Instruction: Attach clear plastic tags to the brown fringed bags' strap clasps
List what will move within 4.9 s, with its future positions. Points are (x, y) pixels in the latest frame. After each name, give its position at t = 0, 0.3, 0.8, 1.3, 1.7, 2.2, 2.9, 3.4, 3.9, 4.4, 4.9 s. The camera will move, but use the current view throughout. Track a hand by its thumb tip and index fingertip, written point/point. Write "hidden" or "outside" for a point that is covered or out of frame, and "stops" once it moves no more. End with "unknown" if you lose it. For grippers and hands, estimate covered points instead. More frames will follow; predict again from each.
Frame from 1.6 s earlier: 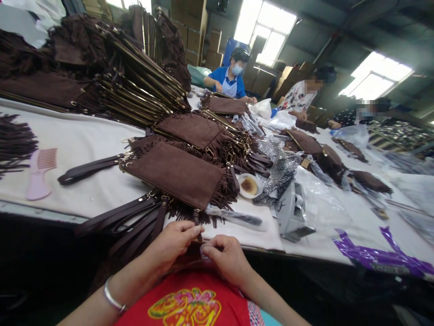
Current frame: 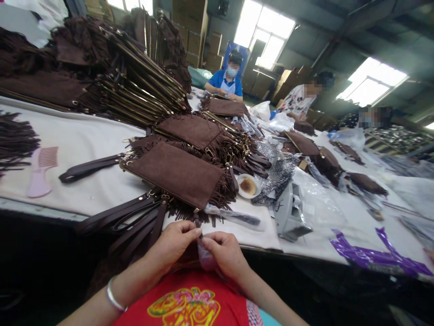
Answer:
clear plastic tag: (205, 254) (202, 250) (197, 236) (187, 230) (187, 232) (190, 222) (193, 220) stops
left hand: (204, 231)/(195, 240) (199, 230)/(199, 236) (189, 218)/(189, 227) (186, 209)/(187, 216) (193, 219)/(192, 229) (196, 219)/(191, 226) (198, 216)/(202, 234) (197, 227)/(198, 232) (196, 231)/(198, 225) (191, 237)/(193, 231) (199, 224)/(198, 226)
right hand: (203, 240)/(200, 246) (200, 226)/(199, 241) (195, 232)/(196, 236) (190, 231)/(192, 238) (192, 230)/(191, 238) (197, 217)/(194, 223) (199, 223)/(194, 218) (201, 224)/(195, 223) (201, 229)/(197, 234) (206, 220)/(200, 222) (203, 222)/(201, 230)

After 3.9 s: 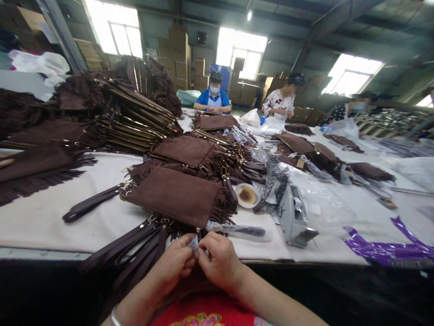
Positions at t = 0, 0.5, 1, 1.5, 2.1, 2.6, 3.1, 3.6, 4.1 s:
left hand: (198, 253)/(200, 246) (194, 260)/(195, 253) (199, 245)/(199, 247) (200, 242)/(200, 252) (200, 249)/(200, 255) (198, 256)/(195, 264) (192, 261)/(193, 270) (200, 241)/(199, 252) (196, 240)/(193, 252)
right hand: (202, 249)/(200, 256) (206, 240)/(201, 242) (204, 242)/(203, 250) (207, 247)/(205, 250) (209, 234)/(207, 239) (210, 245)/(209, 250) (201, 240)/(198, 247) (204, 234)/(202, 239) (194, 252)/(197, 251)

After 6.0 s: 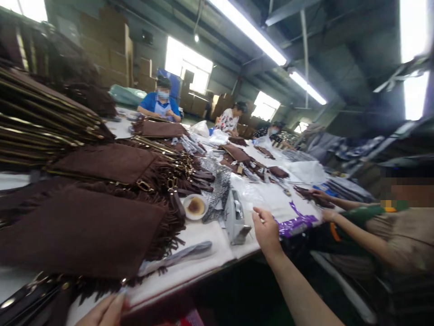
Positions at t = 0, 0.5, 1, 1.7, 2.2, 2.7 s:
brown fringed bag: hidden hidden (82, 234) (88, 240) stops
clear plastic tag: hidden hidden (124, 289) (111, 307) (114, 305) (115, 307)
right hand: (251, 218)/(249, 214) (251, 224)/(251, 228) (237, 250)/(239, 259) (114, 303)/(118, 321) (120, 301)/(121, 317) (125, 304)/(117, 318)

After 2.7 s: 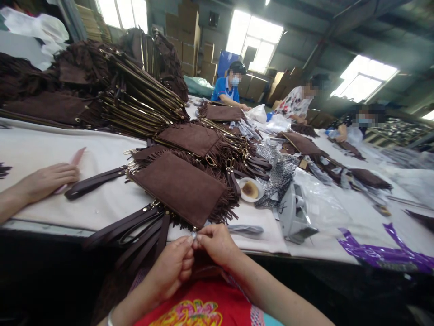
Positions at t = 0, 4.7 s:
brown fringed bag: (181, 187) (238, 104)
left hand: (196, 237)/(194, 247) (187, 181)/(186, 179)
right hand: (199, 238)/(194, 244) (214, 209)/(210, 210)

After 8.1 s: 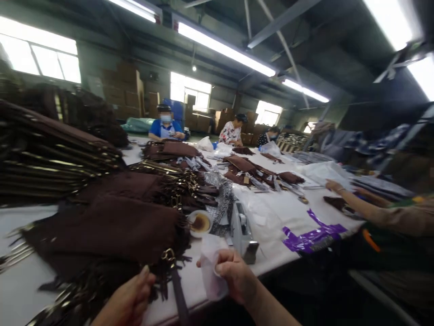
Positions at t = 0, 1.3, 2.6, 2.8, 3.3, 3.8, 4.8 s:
brown fringed bag: (122, 226) (103, 236) (104, 240) (103, 240) stops
clear plastic tag: (213, 266) (154, 285) outside outside outside (141, 325) (121, 304)
right hand: (220, 272)/(215, 271) (169, 266)/(180, 284) (158, 309)/(157, 316) (157, 309)/(156, 318) (150, 309)/(148, 318) (134, 295)/(135, 305) (132, 291)/(129, 307)

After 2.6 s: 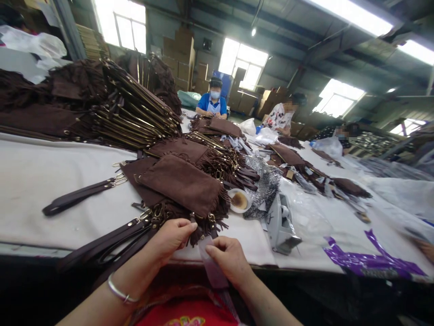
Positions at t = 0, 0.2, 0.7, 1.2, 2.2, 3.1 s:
brown fringed bag: (184, 184) (183, 184) (180, 185) (178, 185) stops
clear plastic tag: (212, 262) (212, 262) (208, 263) (196, 252) (183, 233) (182, 223)
left hand: (201, 224)/(190, 234) (200, 224)/(191, 236) (199, 226)/(191, 237) (194, 238)/(193, 243) (185, 218)/(186, 228) (189, 224)/(188, 227)
right hand: (208, 248)/(207, 252) (208, 248)/(206, 253) (203, 245)/(201, 250) (192, 231)/(191, 237) (190, 227)/(188, 237) (191, 222)/(190, 225)

